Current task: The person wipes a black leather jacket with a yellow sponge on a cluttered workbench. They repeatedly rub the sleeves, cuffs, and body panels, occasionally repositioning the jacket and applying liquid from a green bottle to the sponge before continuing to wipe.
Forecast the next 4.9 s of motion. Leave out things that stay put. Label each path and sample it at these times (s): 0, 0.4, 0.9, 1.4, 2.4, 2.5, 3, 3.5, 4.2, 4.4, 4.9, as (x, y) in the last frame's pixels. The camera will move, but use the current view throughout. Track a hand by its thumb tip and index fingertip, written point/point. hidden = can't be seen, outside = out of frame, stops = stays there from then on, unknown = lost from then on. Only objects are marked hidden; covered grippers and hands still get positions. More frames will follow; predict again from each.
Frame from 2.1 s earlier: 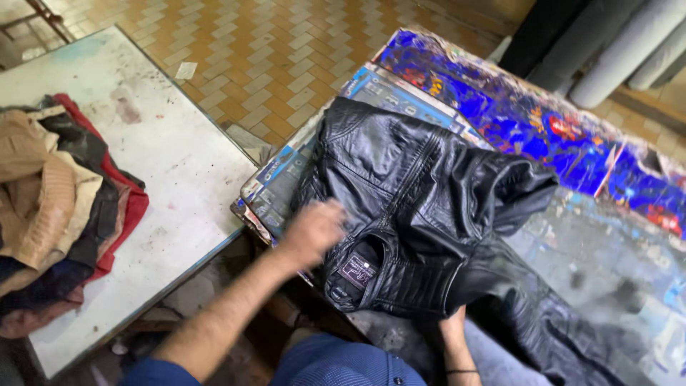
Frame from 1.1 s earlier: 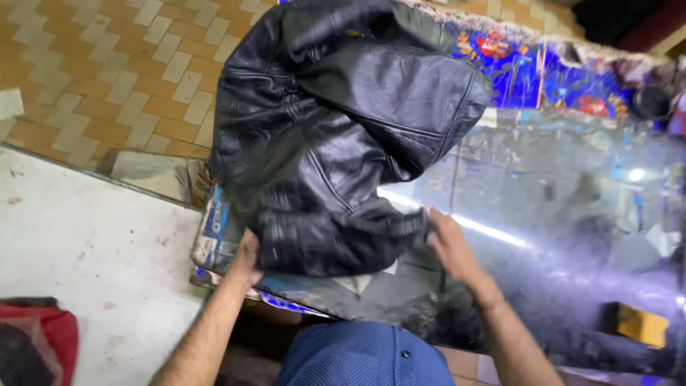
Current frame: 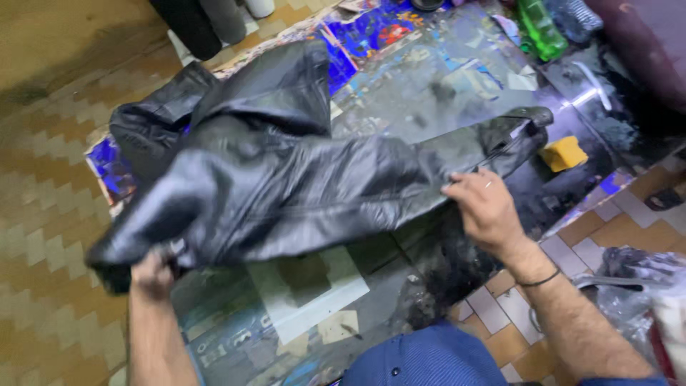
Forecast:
black leather jacket: (263, 172) (265, 186) (300, 177) (331, 169) (358, 197) (352, 194) (347, 200) (317, 210) (317, 220) (316, 221) (322, 220)
yellow sponge: (564, 154) (564, 154) (564, 154) (564, 154) (638, 88) (634, 112) (653, 121) (621, 143) (491, 175) (501, 197) (494, 162)
left hand: (181, 239)/(179, 234) (283, 324)/(260, 324) (504, 211)/(498, 178) (503, 171)/(509, 163) (505, 171)/(495, 156) (504, 174)/(493, 158) (508, 180)/(493, 159) (496, 184)/(488, 164) (485, 185)/(480, 168) stops
right hand: (463, 201)/(450, 192) (488, 263)/(481, 252) (530, 214)/(521, 199) (536, 172)/(528, 168) (647, 81)/(654, 71) (642, 105)/(647, 97) (669, 111)/(652, 108) (625, 140)/(624, 130) (517, 168)/(501, 170) (528, 174)/(510, 179) (517, 156)/(503, 156)

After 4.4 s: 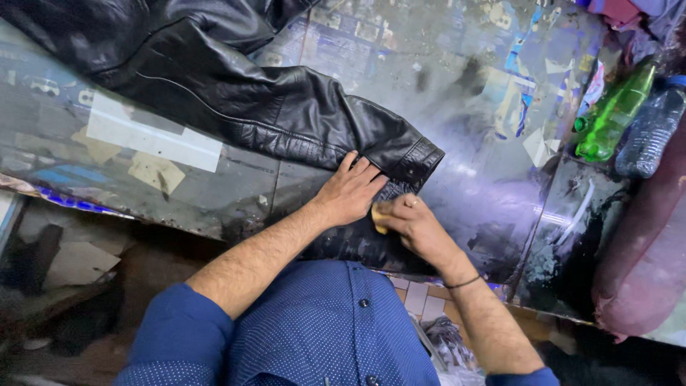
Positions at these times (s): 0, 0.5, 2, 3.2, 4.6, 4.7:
black leather jacket: (188, 59) (194, 64) (188, 7) (187, 5) (182, 7) (180, 9)
yellow sponge: (381, 218) (413, 187) (406, 184) (367, 209) (352, 205) (378, 183)
left hand: (372, 194)/(384, 177) (369, 198)/(385, 177) (394, 185)/(406, 166) (349, 194)/(359, 183) (351, 178)/(378, 161) (364, 170)/(380, 161)
right hand: (406, 222)/(386, 210) (421, 200)/(410, 187) (415, 200)/(412, 184) (384, 222)/(376, 216) (372, 218)/(365, 206) (384, 199)/(378, 186)

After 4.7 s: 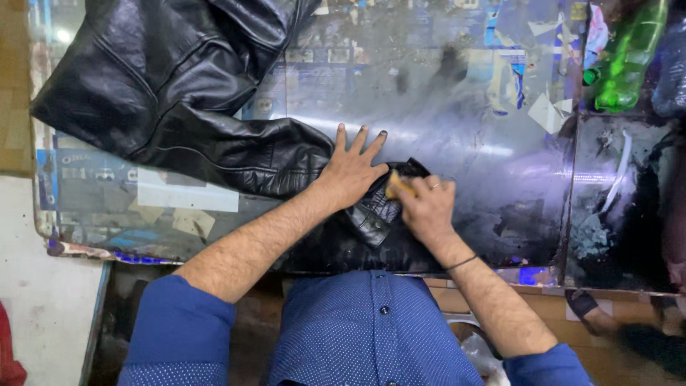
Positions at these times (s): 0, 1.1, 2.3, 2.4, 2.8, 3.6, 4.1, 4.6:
black leather jacket: (188, 86) (194, 114) (198, 116) (195, 108) (188, 103) (186, 78) (175, 54) (240, 85)
yellow sponge: (397, 188) (403, 182) (433, 100) (424, 117) (403, 124) (409, 127) (481, 135) (601, 251)
left hand: (371, 180)/(386, 168) (392, 165)/(399, 137) (379, 126)/(393, 116) (379, 128)/(391, 117) (378, 134)/(392, 116) (370, 137)/(386, 117) (369, 162)/(384, 141) (371, 183)/(386, 161)
right hand: (396, 203)/(385, 192) (421, 188)/(403, 174) (438, 118)/(424, 112) (436, 132)/(420, 122) (427, 128)/(409, 120) (432, 139)/(412, 126) (486, 157)/(482, 139) (595, 254)/(609, 246)

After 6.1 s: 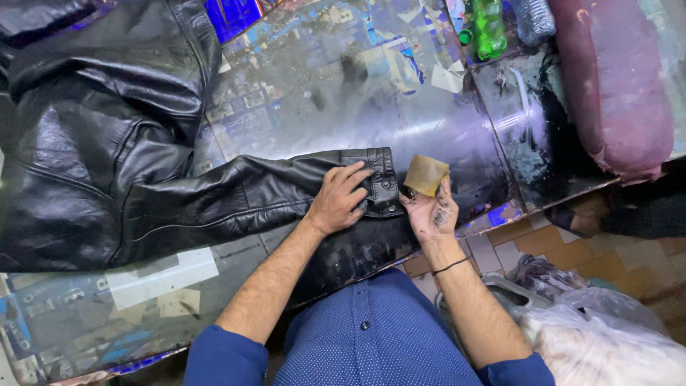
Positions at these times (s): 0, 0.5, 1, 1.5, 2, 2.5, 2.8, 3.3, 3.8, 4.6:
black leather jacket: (113, 150) (122, 169) (129, 174) (134, 179) (138, 192) (149, 200) (149, 199) (152, 202) (142, 186) (124, 150)
yellow sponge: (426, 175) (437, 185) (428, 162) (383, 139) (385, 175) (390, 206) (411, 208) (415, 178) (385, 168) (370, 150)
left hand: (360, 205)/(358, 195) (368, 227)/(368, 214) (358, 213)/(360, 182) (361, 209)/(360, 179) (365, 214)/(361, 177) (369, 211)/(367, 174) (369, 212)/(373, 187) (371, 214)/(373, 193) (364, 219)/(367, 199) (350, 190)/(347, 161)
right hand: (445, 184)/(441, 164) (444, 198)/(449, 175) (425, 174)/(434, 157) (397, 147)/(382, 144) (408, 179)/(387, 178) (420, 206)/(402, 208) (437, 210)/(415, 210) (420, 191)/(407, 182) (397, 172)/(383, 167) (387, 149)/(374, 144)

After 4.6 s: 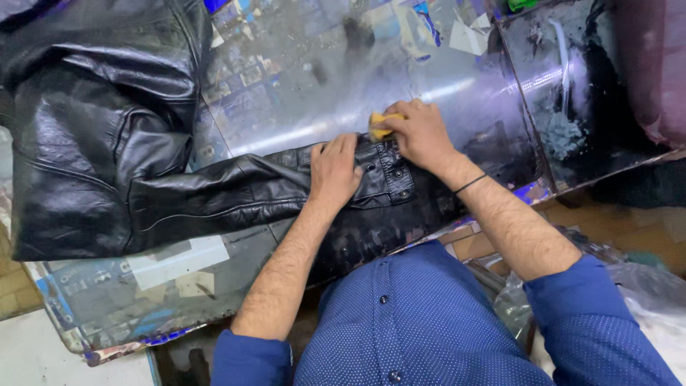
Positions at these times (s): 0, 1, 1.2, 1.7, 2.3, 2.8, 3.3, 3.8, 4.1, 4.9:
black leather jacket: (118, 139) (146, 170) (150, 182) (156, 182) (136, 162) (119, 150) (133, 169) (147, 170) (134, 161) (121, 145)
yellow sponge: (381, 125) (462, 166) (406, 187) (392, 197) (431, 144) (449, 197) (473, 190) (422, 195) (398, 188) (394, 195)
left hand: (360, 170)/(356, 139) (373, 205)/(377, 192) (372, 204)/(387, 163) (371, 206)/(383, 161) (361, 200)/(386, 167) (369, 181)/(376, 174) (370, 250)/(378, 235) (373, 253)/(370, 229) (368, 249)/(368, 229) (360, 247)/(361, 229)
right hand: (400, 124)/(385, 119) (461, 183)/(466, 169) (417, 201)/(398, 198) (406, 204)/(389, 194) (438, 161)/(426, 145) (461, 208)/(454, 188) (478, 205)/(478, 188) (419, 215)/(408, 202) (403, 207)/(390, 198) (401, 214)/(388, 210)

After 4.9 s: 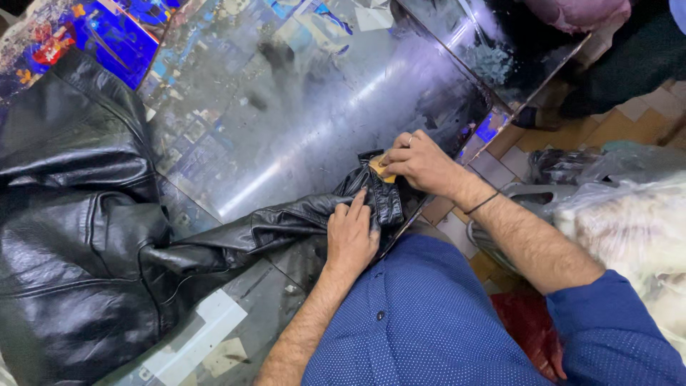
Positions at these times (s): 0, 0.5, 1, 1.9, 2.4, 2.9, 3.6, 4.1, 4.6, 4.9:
black leather jacket: (102, 231) (102, 233) (100, 222) (98, 221) (98, 220) (90, 203) (134, 196) (123, 198) outside (155, 255)
yellow sponge: (382, 168) (390, 231) (396, 190) (392, 221) (403, 214) (445, 80) (428, 76) stops
left hand: (374, 231)/(367, 213) (370, 232)/(367, 208) (367, 231)/(369, 213) (367, 230)/(366, 212) (372, 230)/(371, 207) (373, 199)/(380, 179) (244, 268)/(223, 282) (96, 268)/(91, 282) outside (190, 367)/(185, 362)
right hand: (396, 181)/(383, 184) (402, 229)/(391, 232) (405, 202)/(392, 194) (400, 232)/(386, 226) (411, 221)/(395, 217) (439, 111)/(453, 71) (405, 138)/(403, 125) (367, 120)/(347, 113) (312, 12)/(298, 20) (351, 94)/(338, 73)

